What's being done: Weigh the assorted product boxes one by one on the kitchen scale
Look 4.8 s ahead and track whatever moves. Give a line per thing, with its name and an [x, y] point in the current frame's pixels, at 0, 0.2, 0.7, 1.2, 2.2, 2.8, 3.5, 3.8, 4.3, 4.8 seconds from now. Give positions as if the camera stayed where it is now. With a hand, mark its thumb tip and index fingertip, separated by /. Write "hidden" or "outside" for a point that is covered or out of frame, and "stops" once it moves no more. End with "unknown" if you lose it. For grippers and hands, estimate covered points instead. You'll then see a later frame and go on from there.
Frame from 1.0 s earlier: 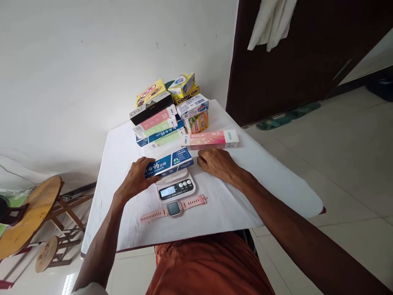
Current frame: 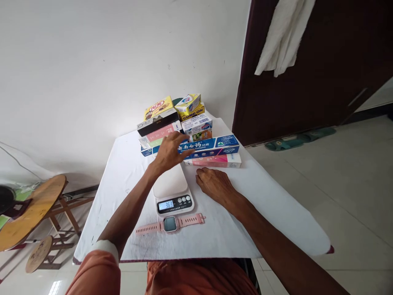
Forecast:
black and white box: [158, 123] [158, 123] [158, 123] [160, 179] [166, 181] [119, 160] [125, 149] [121, 153] stops
pink toothpaste box: [161, 133] [161, 133] [161, 133] [161, 133] [161, 133] [161, 133] [161, 133] [161, 130] [145, 147] [167, 177]
left hand: [193, 149]/[190, 137] [164, 127]/[149, 111] [150, 131]/[144, 127] [148, 188]/[145, 180] [161, 193]/[153, 171] [117, 169]/[112, 162] [126, 148]/[122, 140] [155, 139]/[150, 129] [138, 159]/[130, 147] [157, 186]/[153, 173]

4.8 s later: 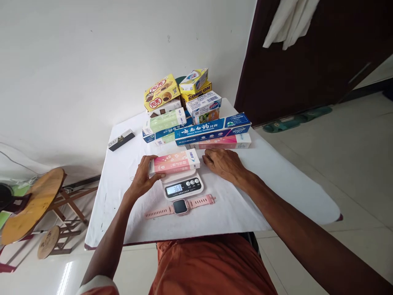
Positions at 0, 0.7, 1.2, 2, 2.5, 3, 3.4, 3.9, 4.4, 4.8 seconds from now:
blue toothpaste box: [212, 130] [212, 130] [212, 130] [212, 130] [221, 127] [187, 155] [176, 163] [177, 163] [113, 135] [114, 131]
pink toothpaste box: [174, 162] [169, 163] [118, 135] [118, 138] stops
left hand: [164, 172]/[159, 159] [164, 172]/[163, 159] [118, 140]/[116, 135] [173, 135]/[169, 123] [208, 136]/[207, 123] [172, 168]/[171, 151] [165, 174]/[164, 159] [165, 177]/[163, 161] [109, 148]/[103, 139] [114, 136]/[111, 131]

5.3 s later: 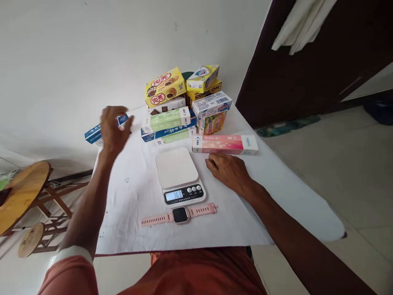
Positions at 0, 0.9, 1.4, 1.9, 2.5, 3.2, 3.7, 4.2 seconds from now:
pink toothpaste box: [225, 144] [237, 130] [176, 168] [134, 166] [116, 146] [113, 149] stops
green toothpaste box: [166, 120] [166, 120] [166, 120] [166, 120] [166, 120] [167, 121] [164, 140] [177, 175]
left hand: [132, 120]/[129, 113] [207, 147]/[208, 131] [164, 181]/[162, 165] [129, 176]/[126, 164] [114, 152]/[112, 146] [158, 129]/[148, 115] [154, 153]/[147, 140] [167, 189]/[158, 163]

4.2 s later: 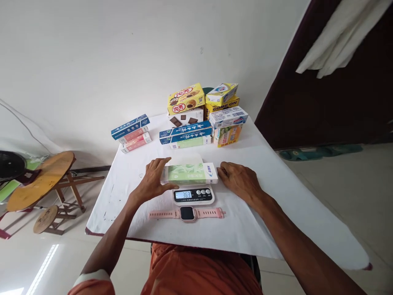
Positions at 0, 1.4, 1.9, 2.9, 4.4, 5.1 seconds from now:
green toothpaste box: [190, 173] [135, 136] stops
blue toothpaste box: [185, 132] [185, 132] [191, 129] [193, 171] [138, 149] [138, 149]
green toothpaste box: [190, 143] [190, 143] [190, 143] [190, 143] [190, 143] [179, 142]
left hand: [179, 185]/[174, 161] [165, 138]/[160, 128] [174, 139]/[172, 131] [178, 180]/[175, 158] [181, 146]/[179, 135] [173, 155]/[169, 141]

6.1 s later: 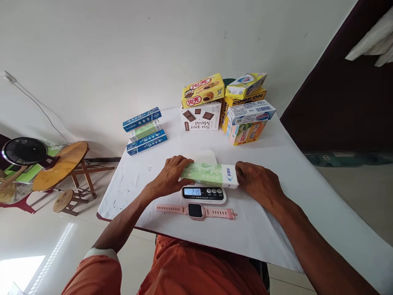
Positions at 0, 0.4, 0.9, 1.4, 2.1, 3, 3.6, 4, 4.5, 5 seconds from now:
green toothpaste box: [209, 174] [152, 135] [145, 128] stops
white and blue soap box: [251, 112] [251, 112] [251, 112] [251, 112] [252, 101] [193, 165] [190, 165] [144, 109] [145, 111] [146, 113]
left hand: [195, 180]/[195, 162] [149, 145]/[146, 133] [142, 130]/[139, 122] [205, 131]/[203, 118] [250, 117]/[236, 98] [194, 175]/[188, 156] [188, 170]/[183, 155] [149, 113]/[138, 109] [155, 112]/[139, 108] [253, 86]/[235, 71]
right hand: [236, 170]/[241, 178] [235, 170]/[240, 178] [236, 169]/[239, 178] [236, 166]/[236, 174] [236, 166]/[234, 170] [236, 167]/[236, 174] [235, 168]/[237, 177] [236, 168]/[239, 177] [236, 167]/[236, 174] [235, 166]/[235, 171]

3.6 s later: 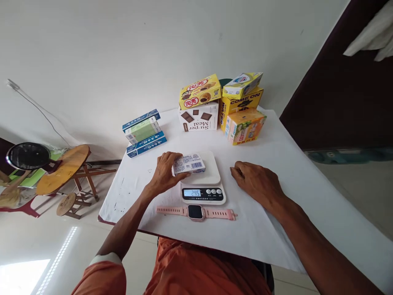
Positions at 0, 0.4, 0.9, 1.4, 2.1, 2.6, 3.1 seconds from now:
white and blue soap box: [189, 166] [143, 111] [144, 113] [144, 116] stops
yellow soap box: [242, 84] [242, 84] [242, 84] [244, 79] [215, 135] [199, 164] [184, 156]
left hand: [187, 171]/[181, 156] [147, 115]/[137, 112] [154, 114]/[137, 111] [248, 86]/[230, 72] [220, 144]/[212, 127] [203, 173]/[196, 156] [183, 161]/[176, 152]
right hand: [235, 168]/[236, 177] [235, 168]/[238, 177] [235, 166]/[235, 174] [234, 166]/[234, 171] [234, 166]/[233, 169] [235, 167]/[236, 176] [234, 168]/[239, 178]

